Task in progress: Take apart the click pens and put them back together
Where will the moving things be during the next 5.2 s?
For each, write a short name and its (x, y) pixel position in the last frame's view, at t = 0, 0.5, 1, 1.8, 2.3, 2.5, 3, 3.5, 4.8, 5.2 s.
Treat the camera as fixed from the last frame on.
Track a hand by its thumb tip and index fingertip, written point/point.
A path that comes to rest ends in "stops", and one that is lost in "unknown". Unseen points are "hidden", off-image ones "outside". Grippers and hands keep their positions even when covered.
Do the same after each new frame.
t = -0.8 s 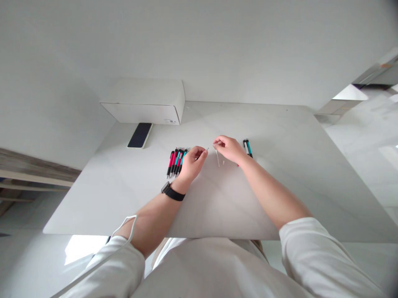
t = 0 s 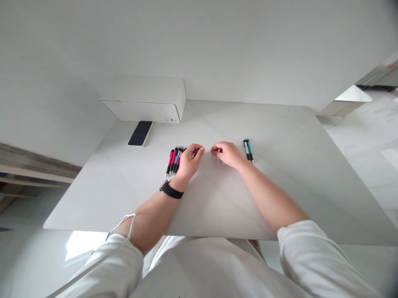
black pen grip section: (200, 155) (201, 156) (202, 156) (208, 147) (209, 147) (213, 143) (214, 147) (210, 153) (205, 158) (205, 158)
left hand: (204, 149)/(203, 151) (205, 150)/(204, 151) (209, 156)/(206, 149) (201, 149)/(202, 156) (201, 149)/(201, 158) (201, 152)/(199, 158) (197, 159)/(196, 158) (199, 159)/(197, 158) (221, 172)/(216, 179) (224, 183)/(212, 186)
right hand: (213, 153)/(212, 153) (212, 155)/(211, 156) (206, 151)/(210, 159) (214, 147)/(213, 149) (214, 149)/(214, 148) (217, 145)/(217, 143) (217, 145)/(215, 144) (213, 151)/(212, 150) (232, 138)/(232, 153) (227, 181)/(231, 185)

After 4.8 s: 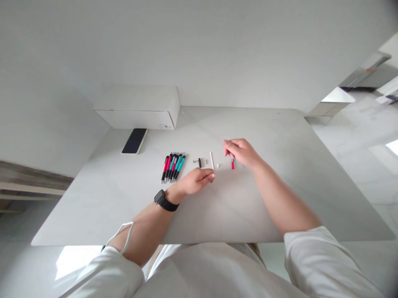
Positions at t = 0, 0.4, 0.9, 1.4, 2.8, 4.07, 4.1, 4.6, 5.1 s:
black pen grip section: (200, 163) (200, 163) (200, 163) (200, 163) (214, 164) stops
silver pen tip cone: (195, 161) (195, 161) (195, 161) hidden (207, 164) stops
left hand: (215, 176)/(210, 184) (219, 188)/(207, 190) (218, 187)/(204, 187) (194, 160)/(194, 157) (207, 165)/(207, 163) stops
right hand: (224, 143)/(225, 157) (222, 184)/(226, 189) (221, 182)/(228, 188) (218, 177)/(216, 179) (216, 166)/(215, 165) stops

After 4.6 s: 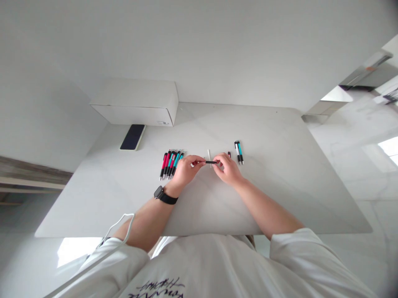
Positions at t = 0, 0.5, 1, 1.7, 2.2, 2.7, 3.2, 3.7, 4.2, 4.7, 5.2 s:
black pen grip section: (210, 162) (210, 162) (201, 156) (198, 154) (202, 157) (201, 155) (200, 154) (194, 151) (202, 157) stops
white ink refill: (210, 156) (210, 156) (210, 156) (210, 156) (210, 156) (210, 156) (206, 161) (210, 155) (219, 145) (215, 148) (209, 150)
left hand: (204, 163)/(204, 162) (204, 164)/(204, 162) (200, 160)/(201, 159) (197, 158)/(199, 156) (200, 160)/(203, 158) (200, 159)/(202, 157) (198, 159)/(200, 156) (194, 155)/(194, 154) (201, 160)/(202, 159) stops
right hand: (215, 165)/(214, 162) (215, 165)/(213, 163) (212, 161)/(209, 157) (208, 157)/(209, 157) (211, 153)/(211, 154) (213, 153)/(209, 153) (209, 163)/(210, 163) (216, 157)/(213, 158) (217, 147)/(217, 147) (214, 150)/(213, 150) (213, 151)/(209, 148)

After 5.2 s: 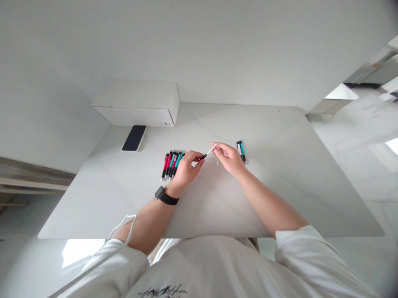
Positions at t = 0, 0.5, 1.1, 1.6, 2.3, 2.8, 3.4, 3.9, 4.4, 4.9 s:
black pen grip section: (203, 156) (204, 159) (207, 173) stops
white ink refill: (211, 150) (212, 156) (216, 174) stops
red pen barrel: hidden (232, 160) (226, 156) (212, 161) (204, 150) (206, 151) (210, 154) (210, 153) (209, 157) (211, 152)
small white click cam: (217, 162) (217, 162) (217, 162) (217, 162) (217, 162) (217, 160) (217, 148) hidden hidden hidden
left hand: (203, 161)/(204, 158) (202, 162)/(205, 160) (207, 174)/(210, 169) (207, 166)/(208, 164) (200, 158)/(201, 156) (202, 159)/(203, 157) (204, 162)/(206, 159) (203, 161)/(206, 159) (205, 163)/(203, 157) (203, 159)/(202, 155)
right hand: (215, 151)/(211, 148) (232, 143)/(228, 137) (228, 158)/(226, 154) (214, 163)/(208, 161) (219, 155)/(218, 156) (218, 159)/(217, 159) (218, 148)/(219, 148) (216, 151)/(217, 150) (217, 150)/(217, 150) (219, 146)/(220, 149)

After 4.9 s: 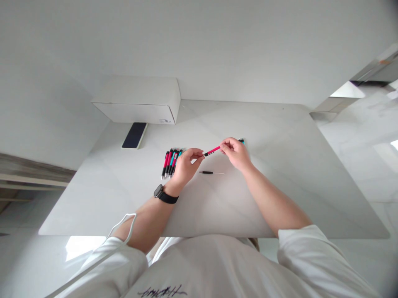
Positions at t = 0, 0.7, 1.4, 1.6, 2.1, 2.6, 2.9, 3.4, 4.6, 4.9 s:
black pen grip section: (208, 172) (208, 172) (208, 172) (208, 172) (208, 172) (208, 172) (207, 170) (199, 159) (203, 167) (203, 167)
white ink refill: (218, 173) (218, 173) (218, 173) (218, 173) (218, 173) (218, 173) (217, 171) (209, 156) (212, 168) (212, 168)
red pen barrel: (213, 151) (212, 151) (212, 152) (213, 152) (213, 154) (217, 154) (223, 152) (222, 155) (226, 157) (228, 155)
silver click plunger: (203, 156) (203, 155) hidden hidden hidden hidden (236, 166) stops
left hand: (204, 158)/(203, 153) (203, 157)/(203, 154) (204, 158)/(204, 155) (205, 159)/(205, 157) (211, 166)/(210, 162) (212, 175)/(212, 167) (209, 171)/(211, 170) (201, 160)/(203, 160) (203, 168)/(207, 168) (205, 169)/(207, 168)
right hand: (221, 145)/(222, 147) (222, 144)/(221, 147) (219, 147)/(219, 147) (219, 147)/(219, 146) (213, 155)/(213, 148) (216, 155)/(215, 150) (221, 152)/(220, 148) (224, 158)/(221, 156) (227, 160)/(224, 160) (229, 158)/(227, 158)

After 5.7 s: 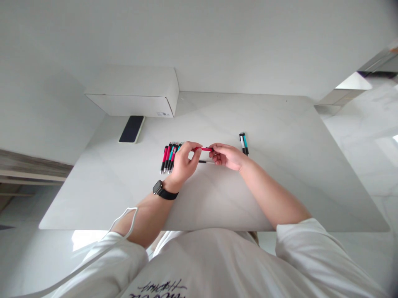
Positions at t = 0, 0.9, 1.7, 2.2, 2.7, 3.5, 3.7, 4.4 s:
red pen barrel: (205, 149) (199, 150) (201, 151) (205, 155) (206, 154) (211, 146) (225, 142) (220, 150)
silver click plunger: (236, 160) (236, 160) (220, 149) (212, 150) hidden hidden hidden hidden
left hand: (200, 149)/(201, 148) (199, 150)/(200, 148) (202, 153)/(208, 146) (206, 157)/(208, 146) (206, 156)/(206, 146) (206, 155)/(205, 147) (208, 161)/(212, 154) (207, 159)/(210, 153)
right hand: (213, 148)/(211, 150) (232, 149)/(232, 148) (223, 148)/(221, 149) (215, 149)/(213, 150) (211, 153)/(207, 154) (216, 151)/(213, 148) (227, 148)/(224, 145) (216, 155)/(218, 155)

